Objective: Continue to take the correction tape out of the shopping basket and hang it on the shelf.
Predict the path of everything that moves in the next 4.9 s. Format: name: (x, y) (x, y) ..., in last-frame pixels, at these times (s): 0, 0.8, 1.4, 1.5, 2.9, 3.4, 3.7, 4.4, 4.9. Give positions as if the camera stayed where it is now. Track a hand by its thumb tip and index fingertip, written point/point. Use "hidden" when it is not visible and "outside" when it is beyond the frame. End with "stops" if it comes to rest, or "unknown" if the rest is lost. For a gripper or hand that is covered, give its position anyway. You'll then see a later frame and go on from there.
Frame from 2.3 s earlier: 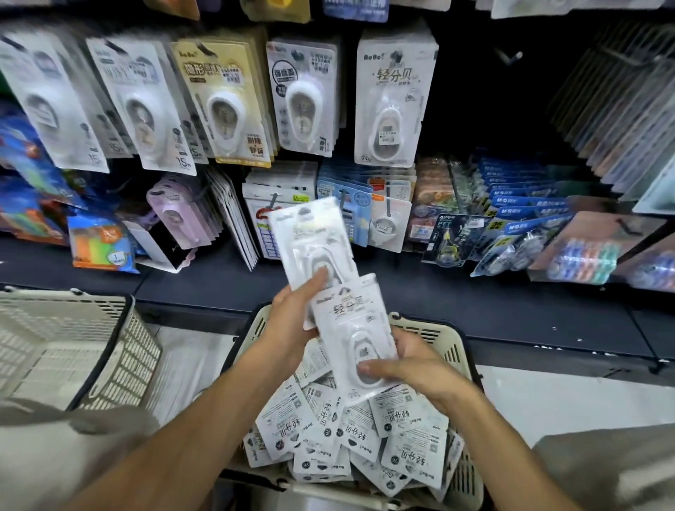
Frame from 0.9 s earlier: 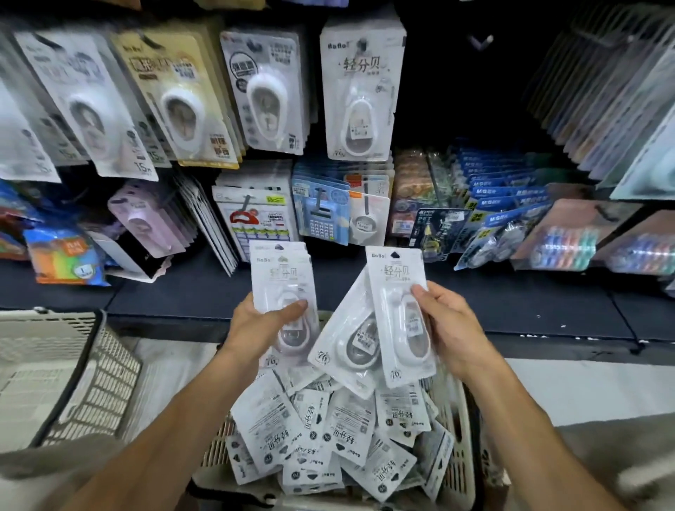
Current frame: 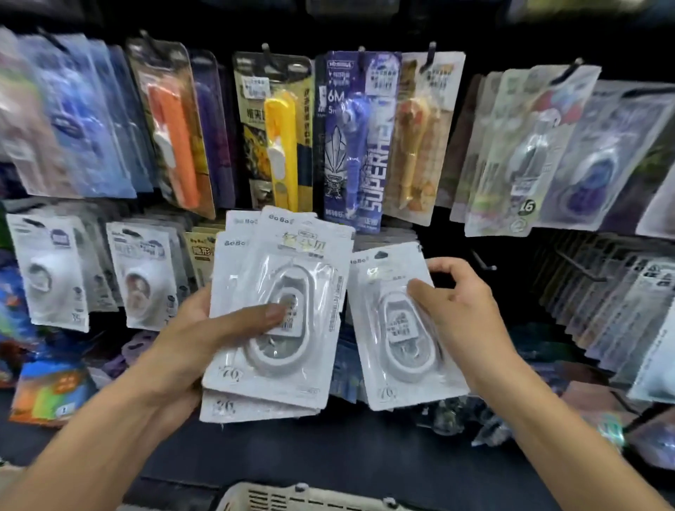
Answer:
white correction tape pack: (285, 308) (368, 298) (393, 325) (390, 320) hidden hidden hidden hidden hidden
white correction tape pack: hidden (300, 333) (274, 322) (271, 324) (387, 294) hidden hidden hidden hidden
white correction tape pack: hidden hidden hidden hidden (291, 292) (391, 320) (378, 293) (364, 359) (364, 359)
left hand: (285, 342)/(281, 290) (289, 300)/(285, 283) (259, 284)/(253, 264) (259, 286)/(253, 266) (300, 297)/(295, 276) (308, 330)/(301, 268) (310, 362)/(304, 301) outside outside
right hand: (410, 276)/(415, 267) (381, 312)/(393, 286) (409, 336)/(411, 309) (398, 327)/(402, 307) (366, 325)/(375, 287) (387, 320)/(395, 285) (377, 312)/(380, 273) outside outside

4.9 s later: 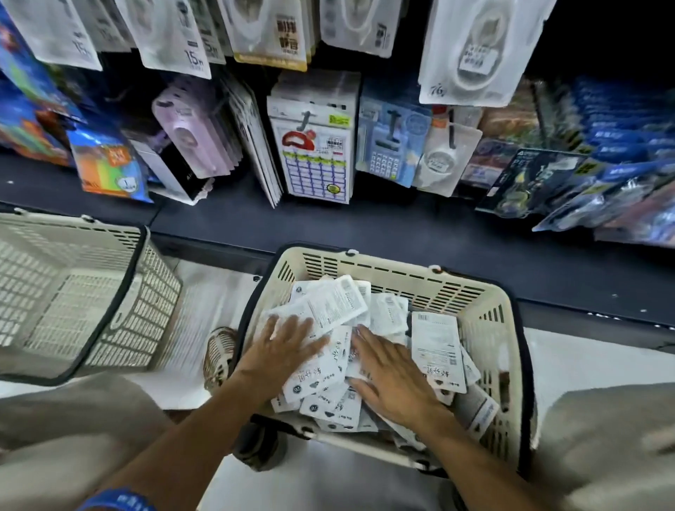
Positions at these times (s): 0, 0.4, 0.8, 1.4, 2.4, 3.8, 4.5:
left hand: (277, 353)/(325, 324) (314, 328)/(325, 301) (291, 271)/(287, 276) (314, 250)/(339, 257) (338, 272)/(354, 275) (342, 305)/(335, 302) (323, 241)/(352, 252)
right hand: (352, 374)/(353, 326) (371, 348)/(347, 303) (344, 305)/(346, 306) (390, 283)/(384, 275) (394, 248)/(398, 272) (350, 294)/(343, 314) (416, 283)/(405, 282)

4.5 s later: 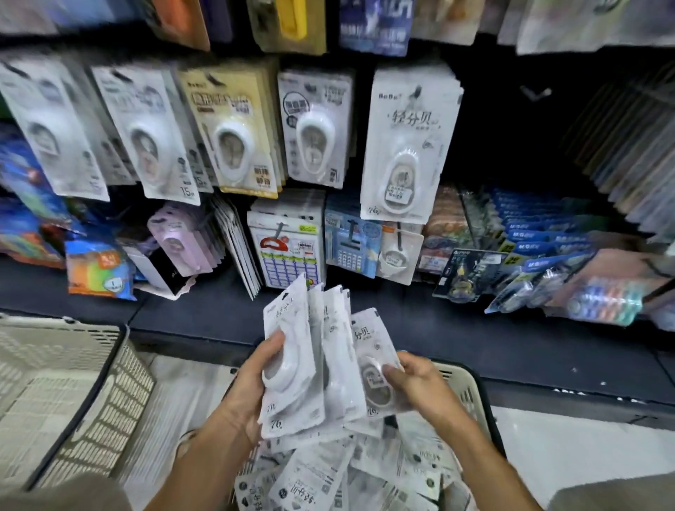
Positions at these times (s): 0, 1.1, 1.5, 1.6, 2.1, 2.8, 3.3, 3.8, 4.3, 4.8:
white correction tape pack: (378, 363) (427, 167) (426, 178) (428, 156) (407, 183) hidden hidden hidden hidden hidden
white correction tape pack: hidden hidden hidden hidden hidden (416, 164) (405, 132) (462, 96) hidden hidden
white correction tape pack: (287, 348) (273, 116) (262, 117) (265, 123) (270, 138) (282, 150) (293, 154) (364, 172) (521, 116) (536, 163)
white correction tape pack: hidden hidden hidden hidden hidden hidden hidden hidden (407, 226) (418, 170)
left hand: (290, 336)/(318, 344) (296, 88)/(309, 73) (302, 106)/(296, 75) (302, 100)/(294, 79) (307, 122)/(290, 92) (317, 144)/(283, 96) (331, 152)/(305, 105) (425, 193)/(378, 135) (496, 172)/(410, 129) (476, 99)/(410, 75)
right hand: (383, 367)/(372, 367) (443, 155)/(424, 149) (444, 162)/(424, 157) (447, 153)/(425, 151) (434, 167)/(411, 162) (436, 162)/(417, 161) (415, 194)/(384, 143) (385, 210)/(405, 152) (573, 126)/(545, 137) (554, 176)/(551, 158)

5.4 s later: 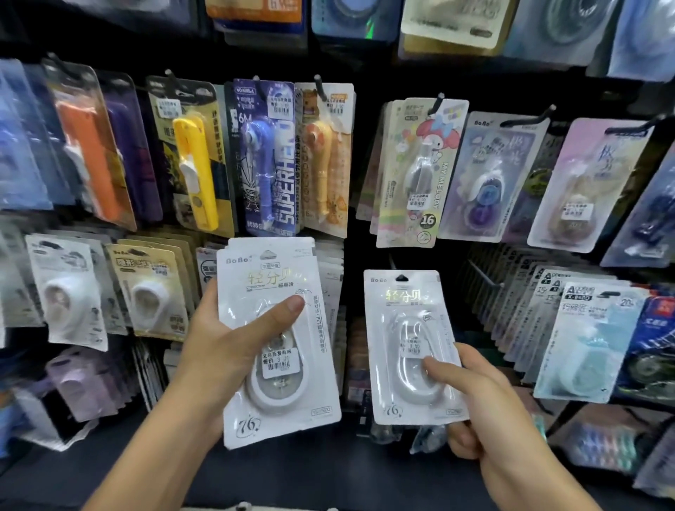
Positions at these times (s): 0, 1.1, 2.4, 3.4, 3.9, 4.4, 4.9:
white correction tape pack: (413, 346) (362, 272) hidden hidden hidden hidden hidden
white correction tape pack: (277, 342) (407, 331) (386, 261) hidden hidden hidden hidden
white correction tape pack: hidden (306, 334) (411, 346) hidden hidden hidden hidden
white correction tape pack: hidden hidden (285, 321) (388, 294) stops
left hand: (298, 313)/(271, 271) (298, 321)/(277, 277) (286, 312)/(280, 280) (297, 372)/(289, 315) outside outside outside
right hand: (422, 363)/(416, 350) (409, 335)/(411, 323) (417, 347)/(433, 319) (396, 361)/(421, 331) outside outside outside

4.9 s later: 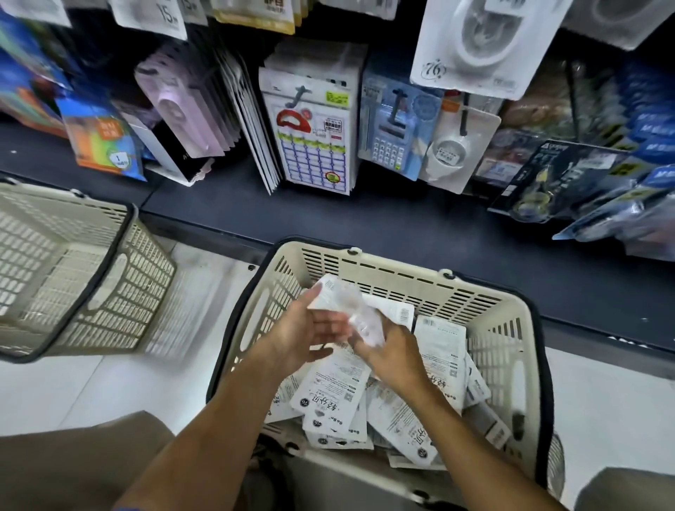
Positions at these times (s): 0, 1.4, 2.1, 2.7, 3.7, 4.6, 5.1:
white correction tape pack: hidden hidden (410, 367) hidden outside hidden hidden
white correction tape pack: hidden (370, 332) (350, 351) (596, 75) outside outside outside
left hand: (322, 290)/(340, 317) (359, 310)/(361, 323) (375, 355)/(366, 334) outside outside outside outside
right hand: (349, 339)/(355, 316) (387, 337)/(386, 353) (429, 370)/(422, 355) unknown

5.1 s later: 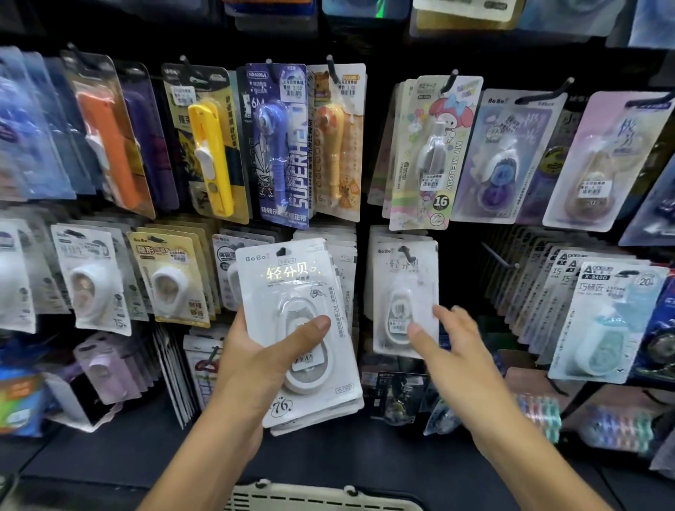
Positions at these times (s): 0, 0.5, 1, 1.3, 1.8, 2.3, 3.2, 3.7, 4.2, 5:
white correction tape pack: (298, 332) (382, 306) (423, 325) (405, 295) hidden hidden hidden hidden hidden hidden
white correction tape pack: hidden (334, 357) (304, 317) (323, 323) (423, 318) (418, 271) hidden hidden hidden hidden
white correction tape pack: hidden hidden hidden hidden (286, 319) (337, 348) (404, 300) stops
left hand: (328, 329)/(297, 289) (349, 355)/(323, 301) (315, 323)/(291, 286) (341, 331)/(317, 294) (291, 305)/(290, 282) (354, 311)/(355, 298) (318, 357)/(299, 284) outside outside outside
right hand: (408, 323)/(419, 298) (395, 319)/(419, 285) (435, 330)/(438, 305) (398, 339)/(421, 291) (433, 320)/(432, 301) (356, 356)/(380, 315) (400, 329)/(413, 280) outside outside outside

